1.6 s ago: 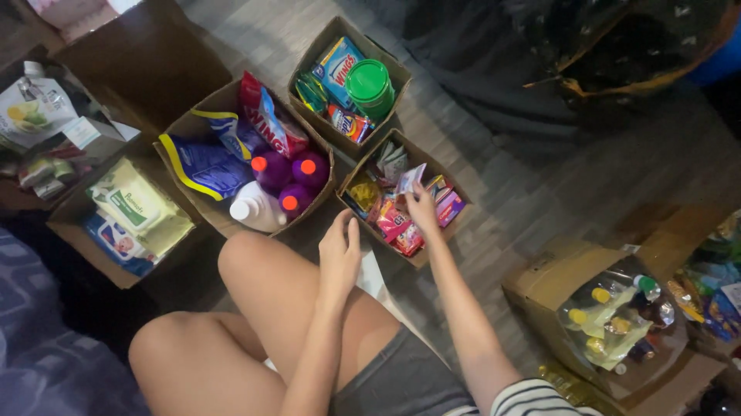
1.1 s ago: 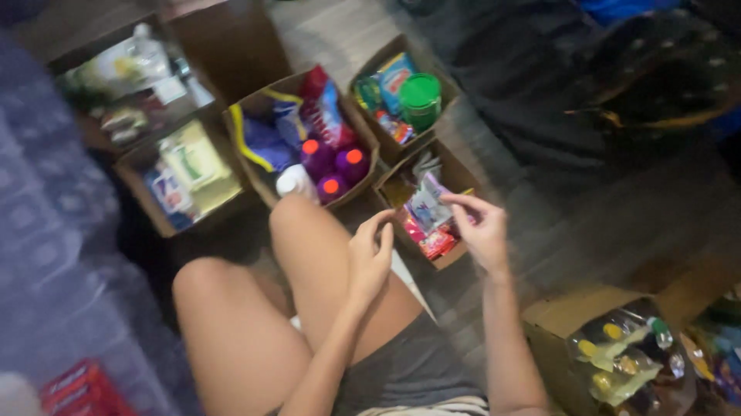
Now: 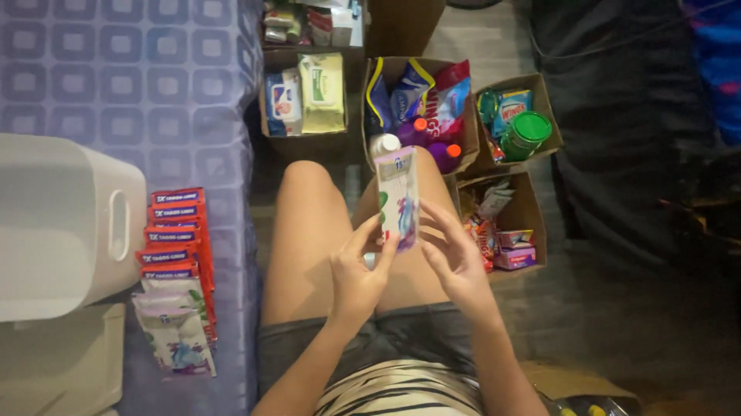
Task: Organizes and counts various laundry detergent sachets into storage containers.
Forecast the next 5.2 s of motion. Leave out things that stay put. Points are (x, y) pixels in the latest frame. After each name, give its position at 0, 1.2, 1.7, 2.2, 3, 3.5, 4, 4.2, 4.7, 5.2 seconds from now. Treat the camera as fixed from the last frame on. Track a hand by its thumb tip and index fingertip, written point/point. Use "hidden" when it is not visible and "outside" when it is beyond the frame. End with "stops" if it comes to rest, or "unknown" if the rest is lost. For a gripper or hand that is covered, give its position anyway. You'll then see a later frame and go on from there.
purple and white Ariel sachet: (397, 199) (398, 211) (410, 197) (395, 217) (372, 208) (405, 199) (373, 252) (346, 250) (202, 327) (176, 350)
left hand: (395, 236)/(388, 215) (381, 225)/(390, 223) (393, 231)/(396, 216) (393, 235)/(389, 221) (389, 230)/(374, 207) (375, 238)/(360, 201) (363, 288)/(339, 227) (323, 294)/(309, 265) (192, 348)/(155, 331) (217, 353)/(119, 359)
right hand: (422, 243)/(422, 205) (413, 242)/(421, 210) (411, 245)/(411, 222) (417, 243)/(412, 226) (398, 259)/(404, 214) (415, 242)/(402, 222) (384, 284)/(370, 254) (372, 278)/(366, 259) (285, 323)/(273, 314) (274, 326)/(259, 311)

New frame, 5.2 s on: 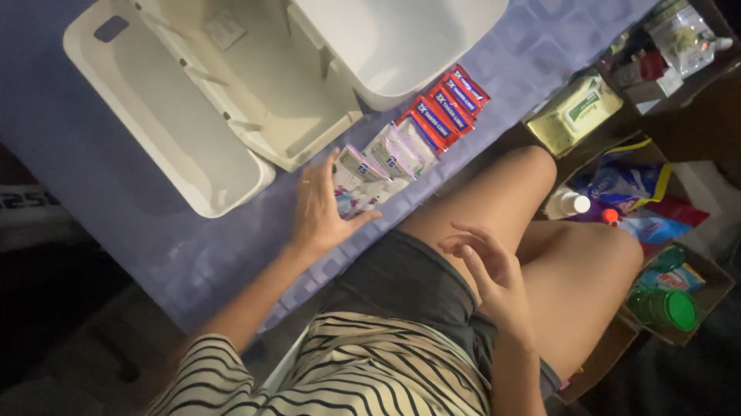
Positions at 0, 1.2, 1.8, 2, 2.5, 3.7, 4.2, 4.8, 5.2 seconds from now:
green and white Ariel sachet: hidden hidden hidden hidden hidden hidden (601, 332) (666, 386) (651, 318)
left hand: (380, 216)/(332, 151) (510, 345)/(539, 306) (673, 365)/(717, 312) (678, 349)/(705, 302) (692, 341)/(708, 319) (633, 322)/(639, 312) (634, 317)/(636, 310) (666, 372)/(658, 362) (636, 333)/(650, 300)
right hand: (462, 249)/(454, 227) (551, 272)/(513, 230) outside/(695, 296) (686, 390)/(640, 309) (666, 363)/(659, 330) (576, 315)/(591, 317) (593, 335)/(595, 330) (697, 412)/(703, 413) (704, 365)/(736, 347)

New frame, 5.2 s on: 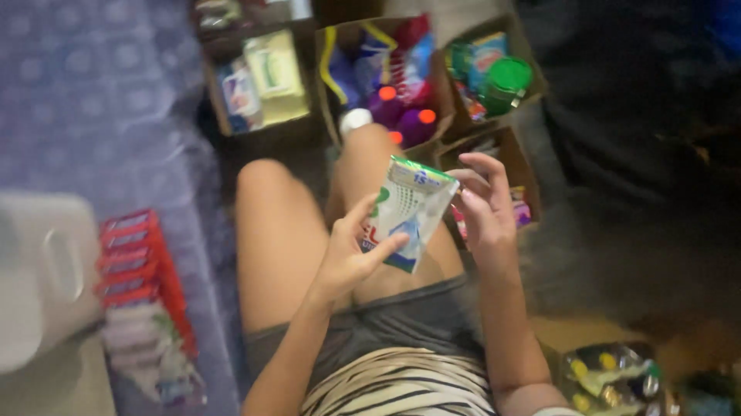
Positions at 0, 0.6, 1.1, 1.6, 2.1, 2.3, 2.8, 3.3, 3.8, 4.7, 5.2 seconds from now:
green and white Ariel sachet: (406, 214) (326, 220) (295, 243) (288, 246) (280, 243) (324, 219) (316, 234) (310, 234) (299, 232) (281, 231) (305, 216)
left hand: (405, 241)/(396, 198) (321, 250)/(301, 216) (259, 272)/(271, 242) (246, 279)/(260, 246) (242, 305)/(257, 255) (277, 290)/(255, 267) (301, 283)/(287, 250) (289, 282)/(278, 250) (276, 278)/(273, 249) (264, 277)/(260, 249) (271, 308)/(235, 291)
right hand: (466, 201)/(464, 165) (360, 257)/(344, 233) (332, 274)/(309, 251) (326, 276)/(305, 250) (300, 304)/(284, 261) (324, 272)/(320, 246) (330, 264)/(327, 240) (323, 268)/(321, 241) (321, 270)/(318, 235) (315, 274)/(305, 237) (311, 288)/(308, 268)

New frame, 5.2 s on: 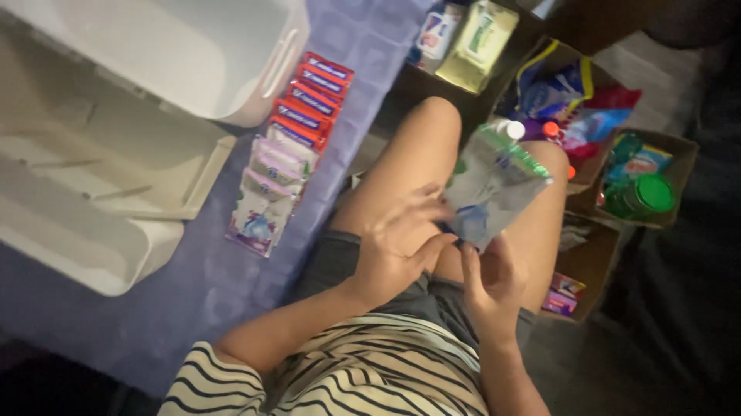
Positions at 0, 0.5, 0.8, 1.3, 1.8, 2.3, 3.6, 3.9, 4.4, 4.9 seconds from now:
green and white Ariel sachet: (492, 187) (351, 212) (281, 221) (274, 216) (254, 217) stops
left hand: (452, 238)/(443, 204) (356, 258)/(311, 191) (293, 251)/(235, 206) (278, 248)/(218, 211) (326, 232)/(308, 201) (522, 297)/(534, 256) (636, 235)/(635, 229) (611, 232)/(606, 227) (612, 234)/(606, 231) (592, 239)/(599, 235)
right hand: (462, 246)/(470, 229) (364, 283)/(360, 246) (345, 260)/(336, 207) (351, 246)/(347, 192) (371, 228)/(373, 187) (550, 268)/(473, 214) (567, 245)/(571, 241) (570, 236)/(587, 232) (547, 244)/(557, 244) (564, 252)/(570, 256)

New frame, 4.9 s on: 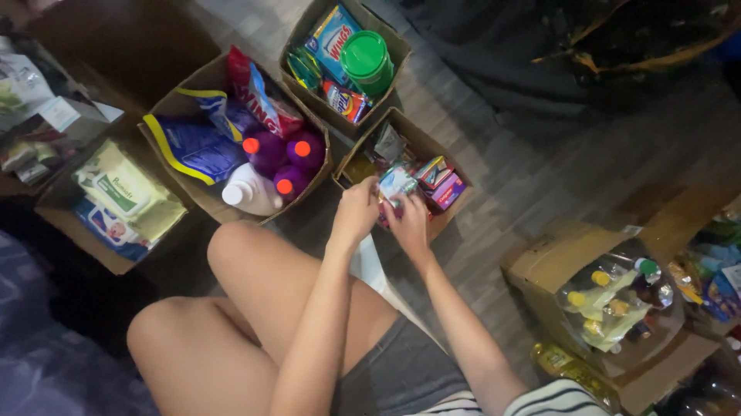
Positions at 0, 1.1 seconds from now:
green and white Ariel sachet: (396, 184) (335, 333)
left hand: (373, 195)/(376, 178) (346, 373)/(335, 329)
right hand: (386, 204)/(393, 197) (357, 323)/(346, 277)

